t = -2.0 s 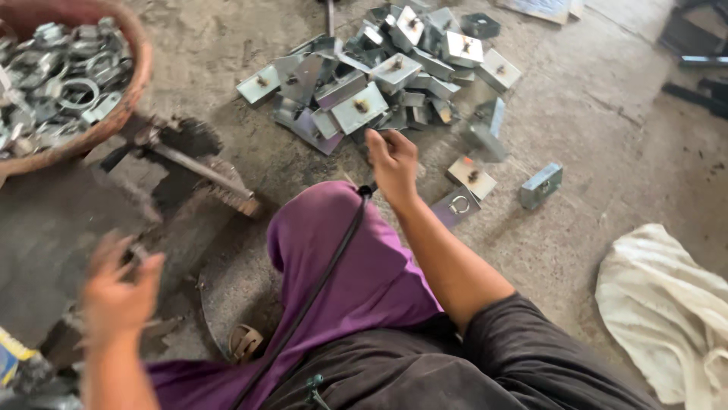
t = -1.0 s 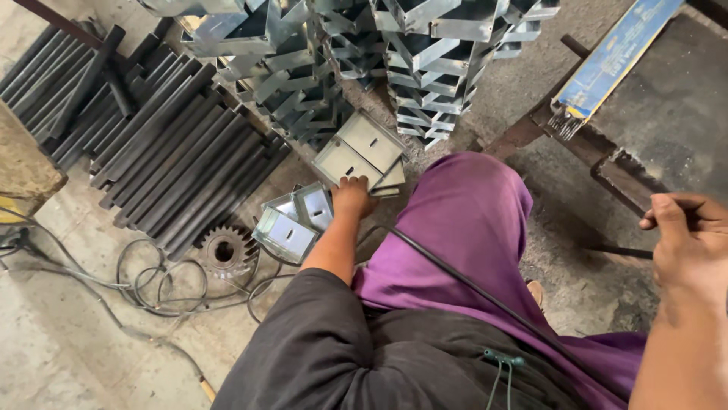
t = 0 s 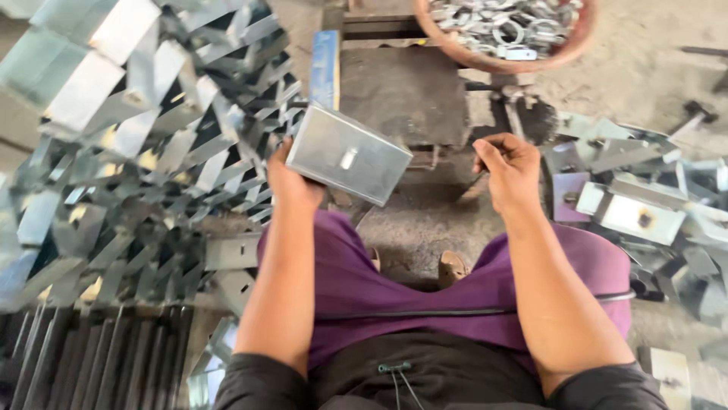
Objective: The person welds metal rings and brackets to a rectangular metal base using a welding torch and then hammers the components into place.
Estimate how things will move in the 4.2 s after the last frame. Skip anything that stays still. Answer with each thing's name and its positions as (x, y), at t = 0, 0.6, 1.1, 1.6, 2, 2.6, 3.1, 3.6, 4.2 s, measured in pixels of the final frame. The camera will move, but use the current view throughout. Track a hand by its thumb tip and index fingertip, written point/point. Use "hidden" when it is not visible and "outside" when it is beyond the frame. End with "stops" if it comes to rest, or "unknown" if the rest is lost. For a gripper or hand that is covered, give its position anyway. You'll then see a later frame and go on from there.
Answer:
rectangular slotted metal tray: (348, 156) (417, 139) (447, 149) (461, 104) (461, 104) (461, 104) (461, 104) (420, 140) (413, 138)
metal ring with bracket: hidden hidden hidden hidden hidden hidden (517, 69) (403, 125) (411, 127)
left hand: (286, 141)/(306, 132) (411, 187)/(397, 187) (457, 140)/(445, 134) (531, 60)/(521, 27) (515, 69)/(505, 32) (509, 61)/(521, 37) (534, 67)/(511, 75) (400, 102)/(398, 103) (409, 110)/(405, 109)
right hand: (480, 142)/(478, 146) (497, 145)/(495, 149) (428, 184)/(434, 171) (448, 177)/(450, 163) (469, 166)/(465, 157) (474, 171)/(471, 162) (495, 147)/(521, 130) (497, 152)/(516, 135) (509, 158)/(518, 157)

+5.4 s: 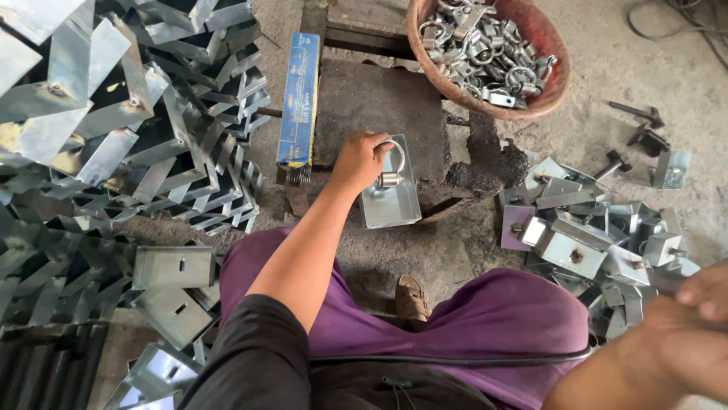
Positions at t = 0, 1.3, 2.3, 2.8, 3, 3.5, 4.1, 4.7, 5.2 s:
rectangular slotted metal tray: (389, 184) (394, 186) (403, 127) (393, 132) stops
metal ring with bracket: (390, 166) (389, 172) (395, 122) (389, 120) (389, 129) stops
ball-peen hammer with steel handle: hidden (519, 193) (497, 173) (491, 194) stops
black welding electrode holder with cable: (594, 341) (594, 341) (594, 341) (594, 341) (594, 341) (596, 308) (518, 186) (459, 185) (457, 183)
left hand: (391, 144)/(388, 137) (376, 150)/(371, 142) (383, 191)/(383, 171) (388, 122)/(387, 118) (388, 127)/(386, 123) (389, 125)/(386, 120) (383, 126)/(382, 123) stops
right hand: (687, 285)/(674, 257) (497, 243)/(495, 226) (496, 209)/(502, 189) (564, 236)/(571, 220) (592, 302)/(612, 302) (606, 314)/(602, 302) (512, 185)/(513, 177) (425, 204)/(454, 178) (423, 203)/(452, 175)

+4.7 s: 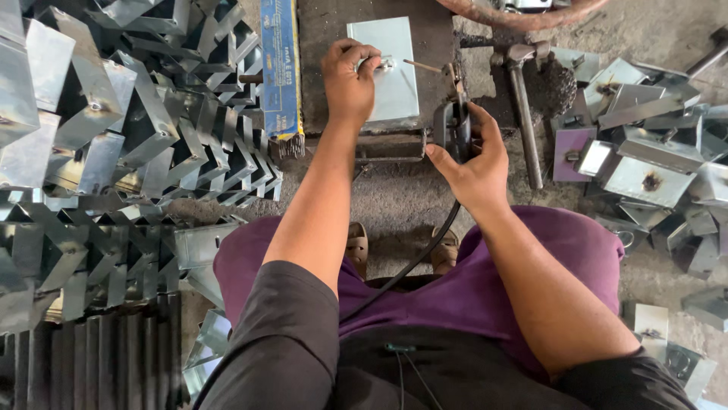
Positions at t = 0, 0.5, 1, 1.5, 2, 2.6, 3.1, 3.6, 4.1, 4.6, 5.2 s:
rectangular slotted metal tray: (383, 71) (385, 69) (386, 69) (388, 69) (392, 70) (390, 70) (390, 69) (393, 68) (393, 68) (368, 78) (374, 87)
metal ring with bracket: (384, 64) (387, 63) (387, 62) hidden hidden hidden (391, 63) (390, 62) (389, 62) (367, 70) (370, 68)
black welding electrode holder with cable: (456, 123) (454, 121) (455, 121) (456, 121) (458, 121) (457, 122) (463, 117) (465, 117) (484, 114) (527, 109) (565, 130)
left hand: (378, 62)/(376, 57) (379, 60)/(376, 53) (380, 59)/(378, 54) (378, 58)/(378, 54) (378, 57)/(380, 53) (372, 62)/(377, 54) (383, 60)/(377, 56) (373, 48)/(368, 41) (335, 58)/(331, 47) (410, 122)/(341, 100) (330, 133)/(389, 128)
right hand: (429, 148)/(466, 108) (426, 147)/(463, 106) (425, 149)/(463, 105) (427, 148)/(463, 103) (427, 148)/(464, 104) (426, 148)/(464, 104) (431, 143)/(467, 103) (431, 145)/(466, 106) (443, 131)/(487, 97) (518, 97)/(527, 74) (578, 97)/(556, 97)

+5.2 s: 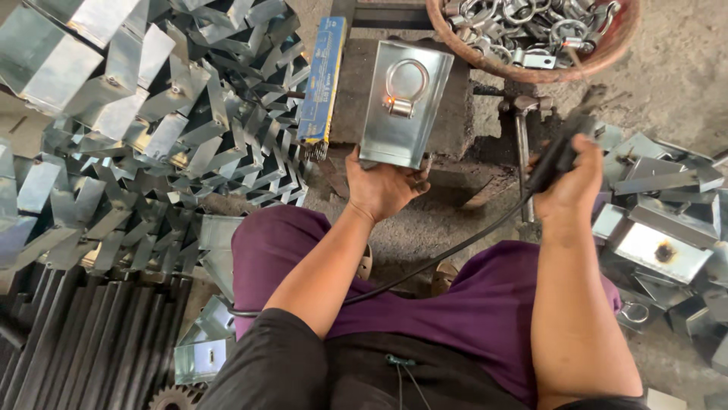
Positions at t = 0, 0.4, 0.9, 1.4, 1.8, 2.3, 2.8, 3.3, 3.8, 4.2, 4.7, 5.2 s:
rectangular slotted metal tray: (405, 105) (404, 87) (416, 92) (419, 101) (418, 110) (422, 112) (421, 114) (417, 116) (416, 116) (411, 124) (372, 78) (384, 87)
metal ring with bracket: (404, 90) (404, 71) (416, 75) (428, 79) (435, 121) (439, 121) (440, 123) (435, 123) (432, 124) (428, 123) (369, 58) (382, 71)
ball-peen hammer with steel handle: (523, 150) (523, 150) (523, 150) (523, 150) (523, 150) (558, 135) (544, 92) (474, 125) (478, 131) (526, 142) (511, 151) (527, 159)
black welding electrode holder with cable: (562, 148) (536, 145) (554, 146) (639, 255) (623, 304) (635, 326) stops
left hand: (362, 140)/(413, 143) (360, 128)/(411, 132) (385, 132)/(435, 136) (405, 107)/(376, 44) (398, 128)/(426, 47) (400, 126)/(426, 52) (405, 129)/(427, 56) (400, 130)/(422, 57) (402, 129)/(419, 53) (402, 137)/(427, 76) (327, 112)/(388, 112) (337, 124)/(399, 121)
right hand: (584, 135)/(564, 135) (530, 140)/(539, 123) (537, 146)/(553, 129) (673, 254)/(647, 239) (630, 279)/(644, 291) (515, 173)/(540, 144) (502, 162)/(519, 123) (467, 163)/(472, 133) (482, 168)/(484, 143) (518, 181)/(522, 158) (506, 184)/(522, 163) (578, 174)/(608, 161)

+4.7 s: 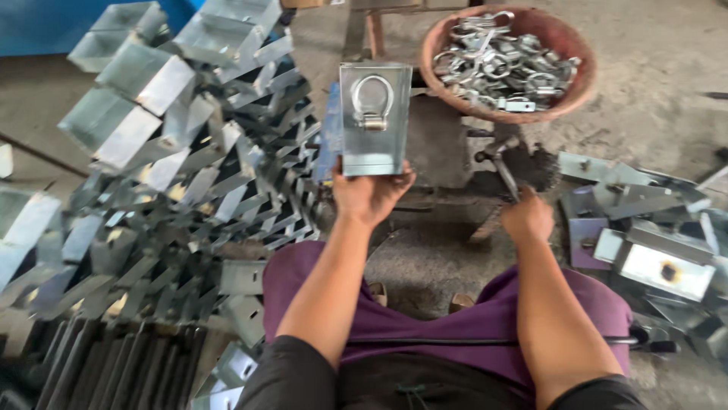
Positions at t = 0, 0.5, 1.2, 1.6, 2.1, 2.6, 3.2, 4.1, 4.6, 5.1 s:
rectangular slotted metal tray: (374, 120) (384, 127) (414, 150) (412, 155) (407, 152) (406, 152) (405, 150) (410, 153) stops
metal ring with bracket: (371, 105) (379, 115) (414, 145) (414, 149) (410, 146) hidden hidden hidden (415, 146) hidden
ball-peen hammer with steel handle: (505, 174) (522, 179) stops
black welding electrode holder with cable: (653, 342) (655, 338) (657, 334) (638, 185) (460, 166) (449, 169) (450, 167) (446, 174) (443, 178) (416, 195)
left hand: (340, 151)/(390, 146) (348, 162)/(401, 155) (383, 186)/(369, 130) (377, 189)/(366, 140) (366, 187)/(365, 133) (366, 179)/(362, 141) (365, 185)/(359, 137) (369, 180)/(366, 133) (435, 287)/(440, 257) (440, 287)/(450, 261)
right hand: (507, 207)/(519, 187) (568, 187)/(593, 173) (645, 319)/(619, 326) (665, 177)/(652, 164) (446, 187)/(469, 163) (436, 189)/(456, 162) (439, 186)/(456, 162) (445, 178)/(459, 161) (451, 204)/(456, 171) (426, 221)/(425, 197)

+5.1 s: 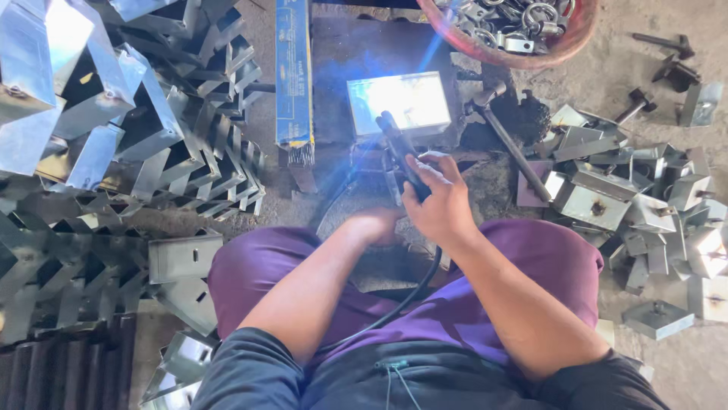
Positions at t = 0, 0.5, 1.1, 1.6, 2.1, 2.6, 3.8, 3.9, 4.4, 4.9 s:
rectangular slotted metal tray: (398, 105) (398, 105) (398, 105) (398, 105) (398, 105) (398, 105) (382, 105) (380, 101) (407, 131) (645, 317)
metal ring with bracket: hidden hidden hidden hidden hidden hidden (376, 100) (373, 97) (495, 195) (647, 316)
black welding electrode holder with cable: (403, 157) (402, 157) (403, 157) (398, 150) (403, 152) (406, 154) (625, 243) (611, 267) (534, 286) (555, 280)
left hand: (402, 245)/(410, 216) (402, 241)/(412, 218) (403, 243)/(409, 220) (403, 246)/(417, 214) (407, 245)/(413, 212) (405, 244)/(416, 210) (345, 147)/(339, 67) (346, 140)/(347, 66) (417, 154)/(462, 113) (514, 236)/(528, 185)
right hand: (409, 186)/(409, 158) (407, 183)/(407, 154) (408, 182)/(410, 154) (407, 184)/(406, 157) (411, 183)/(410, 157) (410, 181)/(412, 154) (642, 234)/(617, 230) (628, 257)/(611, 251) (550, 286)/(533, 302) (593, 294)/(573, 306)

